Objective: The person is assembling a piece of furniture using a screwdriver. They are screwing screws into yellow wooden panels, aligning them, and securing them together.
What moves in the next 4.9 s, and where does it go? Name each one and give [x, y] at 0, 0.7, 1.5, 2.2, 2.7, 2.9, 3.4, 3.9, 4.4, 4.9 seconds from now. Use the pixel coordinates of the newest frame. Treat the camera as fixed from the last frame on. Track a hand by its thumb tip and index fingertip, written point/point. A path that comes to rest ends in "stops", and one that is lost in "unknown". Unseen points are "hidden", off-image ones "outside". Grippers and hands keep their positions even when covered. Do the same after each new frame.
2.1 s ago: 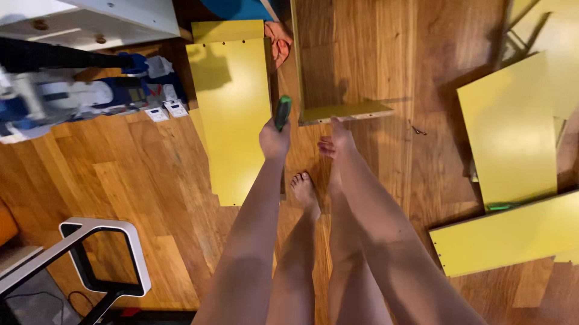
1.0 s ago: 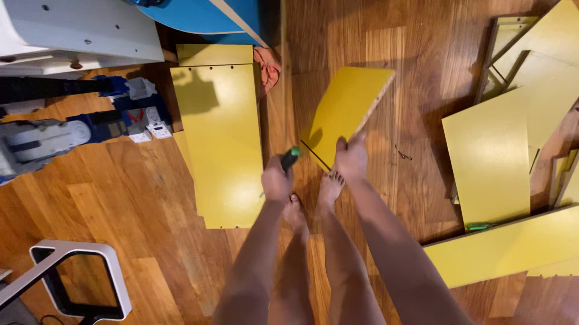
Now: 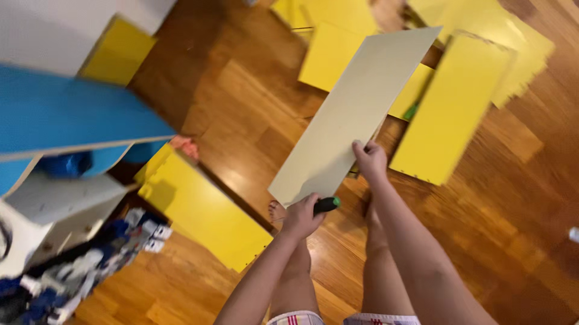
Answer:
green and black screwdriver: [323, 206] [353, 175] [363, 157] [341, 157] [281, 225] [232, 246] [133, 186] [124, 106] [148, 101] [142, 108]
small grooved yellow panel: [314, 124] [418, 172] [434, 138] hidden hidden hidden hidden hidden hidden hidden
thin white and yellow backing board: [348, 117] [435, 121] [411, 120] [468, 126] stops
small grooved yellow panel: [118, 51] [118, 51] [118, 51] [118, 51] [118, 51] [118, 51] [118, 51] [118, 51] [128, 62] [146, 50]
left hand: [323, 212]/[318, 199] [360, 180]/[352, 174] [368, 160]/[362, 155] [352, 161]/[344, 158] [297, 227]/[291, 219] [252, 244]/[250, 242] [146, 183]/[145, 180] [134, 100]/[134, 101] [154, 97]/[154, 98] [149, 104]/[151, 107]
right hand: [355, 144]/[358, 150] [420, 152]/[418, 151] [419, 140]/[426, 143] [378, 151]/[373, 151] [310, 236]/[311, 233] [273, 240]/[274, 237] [174, 161]/[179, 159] [125, 60]/[116, 46] [120, 43]/[110, 35] [136, 40]/[139, 38]

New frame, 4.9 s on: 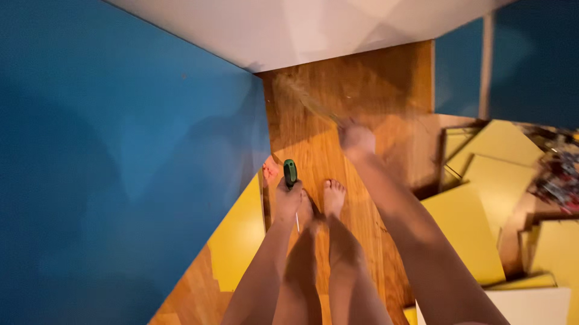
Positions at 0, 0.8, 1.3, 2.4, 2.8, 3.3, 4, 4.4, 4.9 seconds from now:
green and black screwdriver: [290, 176] outside outside [458, 70] [451, 19] outside outside outside outside
small grooved yellow panel: [317, 106] outside outside [481, 92] [455, 30] outside outside outside outside
left hand: [300, 181]/[298, 182] outside/[366, 321] outside [442, 72]/[438, 69] [432, 26]/[423, 24] outside outside outside outside
right hand: [341, 128]/[343, 127] outside outside outside [564, 12]/outside outside outside outside outside

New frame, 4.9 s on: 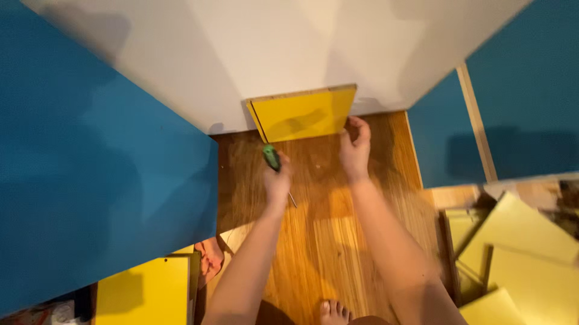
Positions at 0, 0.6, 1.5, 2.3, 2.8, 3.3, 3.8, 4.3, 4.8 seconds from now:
green and black screwdriver: [273, 161] [413, 303] outside outside stops
thin white and yellow backing board: outside outside outside outside outside [377, 293] [302, 219] [286, 213] [287, 205]
left hand: [284, 159]/[287, 162] [409, 301]/[404, 288] outside outside outside outside/[362, 319] [305, 282]/[303, 252] [287, 269]/[288, 241] [287, 266]/[285, 237]
right hand: [343, 129]/[349, 118] [431, 314]/[430, 301] outside outside outside outside outside outside/[294, 314] outside/[292, 308]

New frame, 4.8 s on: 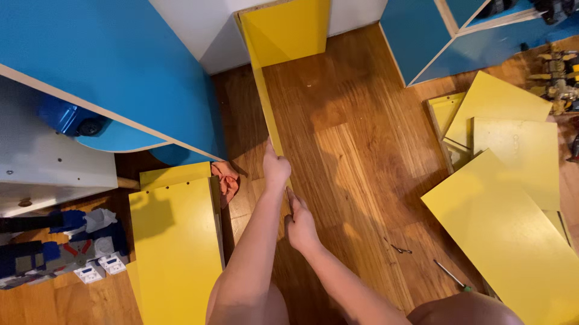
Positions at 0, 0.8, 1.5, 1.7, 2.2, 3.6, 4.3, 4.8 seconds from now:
small grooved yellow panel: outside outside outside outside outside outside [361, 224] [337, 214]
thin white and yellow backing board: [264, 99] [266, 102] [270, 108] [273, 110] [273, 201] stops
left hand: [278, 158]/[270, 133] [280, 155]/[272, 131] [294, 155]/[272, 138] [304, 155]/[279, 135] [451, 215]/[447, 190] [492, 324]/[499, 300] [319, 259]/[319, 245] [295, 239]/[287, 222]
right hand: [292, 218]/[290, 188] [291, 216]/[289, 187] [287, 195]/[300, 175] [292, 196]/[304, 175] [460, 239]/[458, 225] outside [368, 264]/[381, 237] [329, 231]/[338, 218]

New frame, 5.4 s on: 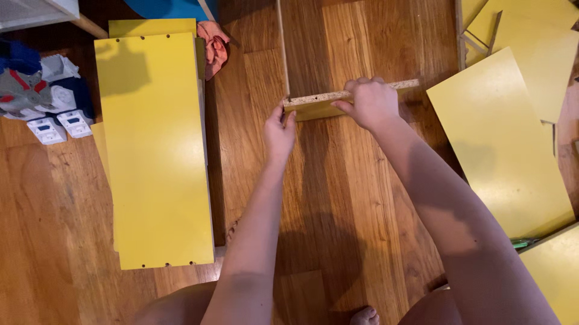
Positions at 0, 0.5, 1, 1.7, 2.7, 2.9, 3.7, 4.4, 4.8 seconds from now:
small grooved yellow panel: [342, 101] [343, 101] [338, 96] [335, 98] [297, 84] [297, 84] [297, 84] hidden hidden
long yellow panel with screw holes: [554, 275] [554, 275] [554, 275] [554, 275] [554, 275] outside outside [430, 93] outside
left hand: [294, 114]/[285, 97] [290, 113]/[284, 93] [280, 112]/[275, 94] [290, 122]/[283, 111] [424, 258]/[423, 245] [419, 254]/[417, 246] [425, 225]/[425, 220] [294, 115]/[302, 105] [246, 11]/[254, 5]
right hand: [335, 107]/[351, 95] [335, 104]/[350, 90] [329, 101]/[347, 77] [326, 104]/[345, 80] [475, 306]/[484, 312] [462, 318]/outside [492, 297]/[476, 298] [442, 167]/[448, 148] [396, 50]/[398, 43]

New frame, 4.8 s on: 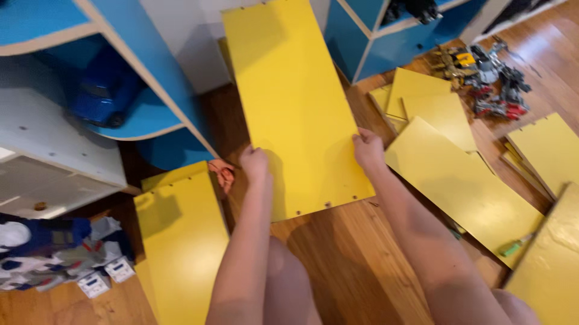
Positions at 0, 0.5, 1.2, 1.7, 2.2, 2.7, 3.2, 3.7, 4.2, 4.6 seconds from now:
long yellow panel with screw holes: [297, 107] [288, 103] [292, 100] [296, 107] [300, 137] [296, 138] [295, 138] [296, 139] [298, 141] [304, 141]
left hand: [261, 147]/[265, 143] [264, 141]/[268, 136] [270, 146]/[269, 142] [273, 160]/[271, 156] [275, 180]/[273, 179] [273, 181]/[271, 180] [272, 184]/[267, 182] [270, 183]/[266, 180] [278, 200]/[277, 195] [292, 211]/[288, 204]
right hand: [354, 134]/[353, 130] [346, 119]/[348, 115] [345, 118]/[344, 116] [347, 121]/[343, 120] [340, 128]/[335, 126] [332, 126]/[328, 122] [348, 149]/[343, 153] [348, 151]/[343, 154] [333, 158]/[342, 136] [346, 147]/[348, 139]

